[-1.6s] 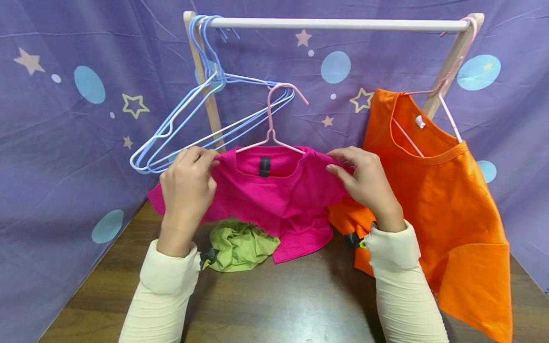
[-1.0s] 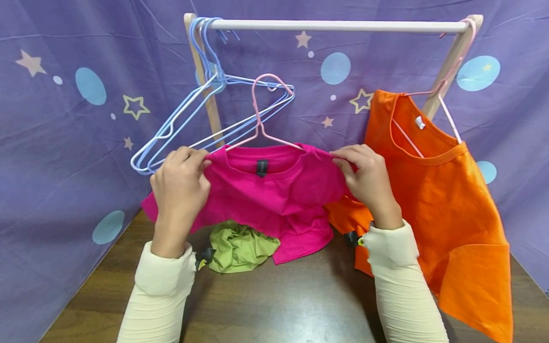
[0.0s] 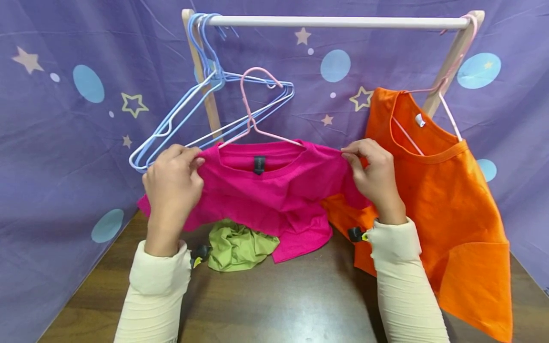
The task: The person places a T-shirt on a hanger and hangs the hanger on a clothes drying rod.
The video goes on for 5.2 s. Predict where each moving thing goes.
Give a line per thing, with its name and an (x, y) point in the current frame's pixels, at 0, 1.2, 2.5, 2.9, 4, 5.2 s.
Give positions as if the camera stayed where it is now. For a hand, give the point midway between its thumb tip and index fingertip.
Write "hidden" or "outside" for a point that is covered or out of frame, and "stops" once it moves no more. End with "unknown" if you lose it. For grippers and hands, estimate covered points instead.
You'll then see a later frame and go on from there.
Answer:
magenta T-shirt: (266, 195) (275, 207) (269, 206) (269, 206) (278, 211) (270, 205)
pink hanger: (251, 121) (284, 139) (311, 144) (318, 142) (311, 145) (285, 136)
left hand: (193, 155) (223, 162) (200, 172) (195, 174) (229, 171) (209, 158)
right hand: (338, 152) (303, 153) (308, 153) (315, 151) (308, 153) (312, 161)

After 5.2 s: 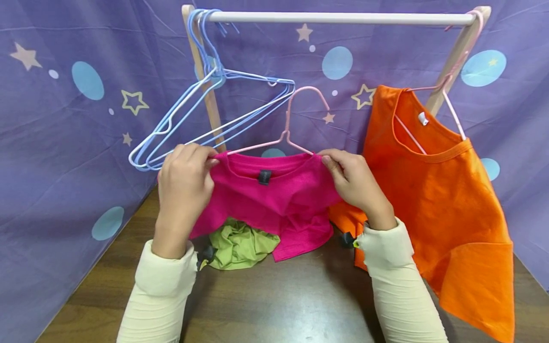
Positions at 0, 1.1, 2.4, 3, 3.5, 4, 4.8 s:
magenta T-shirt: (270, 204) (270, 202) (271, 198) (273, 191) (273, 193) (273, 198) (273, 201)
pink hanger: (286, 134) (276, 128) (280, 122) (294, 112) (294, 112) (302, 118) (310, 132)
left hand: (209, 156) (202, 157) (203, 153) (185, 155) (193, 157) (200, 154) (208, 160)
right hand: (313, 160) (316, 161) (327, 159) (338, 149) (336, 148) (335, 137) (294, 149)

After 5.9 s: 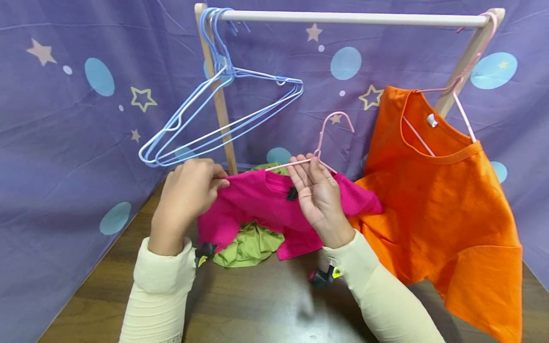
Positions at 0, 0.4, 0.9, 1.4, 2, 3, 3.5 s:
magenta T-shirt: (274, 207) (274, 205) (273, 198) (280, 185) (306, 172) (330, 184) (342, 183)
pink hanger: (317, 153) (316, 148) (293, 128) (288, 101) (310, 66) (370, 44) (401, 45)
left hand: (220, 180) (220, 182) (179, 144) (167, 141) stops
right hand: (306, 156) (302, 152) (280, 133) (275, 108) (299, 76) (355, 52) (383, 48)

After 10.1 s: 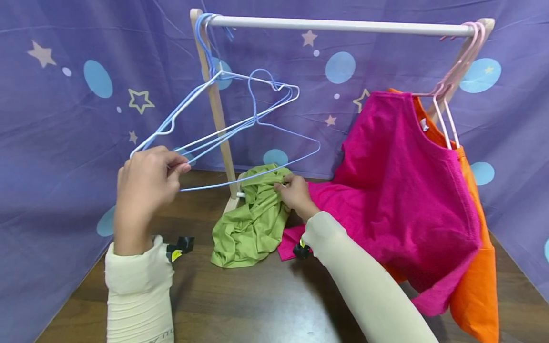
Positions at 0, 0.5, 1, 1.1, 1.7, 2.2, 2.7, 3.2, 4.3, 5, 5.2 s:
blue hanger: (256, 122) (258, 125) (260, 128) (260, 128) (259, 129) (261, 132) (262, 138) (263, 146) (262, 142) (265, 140) (266, 137)
green T-shirt: (253, 217) (254, 216) (254, 216) (253, 216) (257, 214) (262, 213) stops
left hand: (181, 164) (181, 167) (183, 168) (183, 168) (183, 169) (181, 171) (180, 173) (183, 176) (183, 175) (184, 172) (185, 171)
right hand: (272, 186) (286, 177) (272, 191) (272, 193) (290, 178) (306, 172) (316, 178) (318, 176) (310, 168) (303, 162) (299, 159)

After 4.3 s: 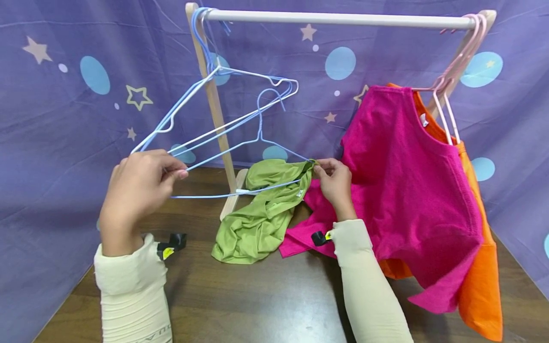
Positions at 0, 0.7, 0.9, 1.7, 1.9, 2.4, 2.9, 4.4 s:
blue hanger: (260, 139) (263, 136) (264, 133) (255, 127) (254, 128) (258, 134) (268, 138) (280, 146)
left hand: (180, 172) (181, 169) (183, 168) (172, 166) (171, 166) (170, 168) (180, 167) (197, 168)
right hand: (309, 165) (302, 159) (298, 156) (308, 153) (310, 154) (317, 153) (306, 153) (294, 151)

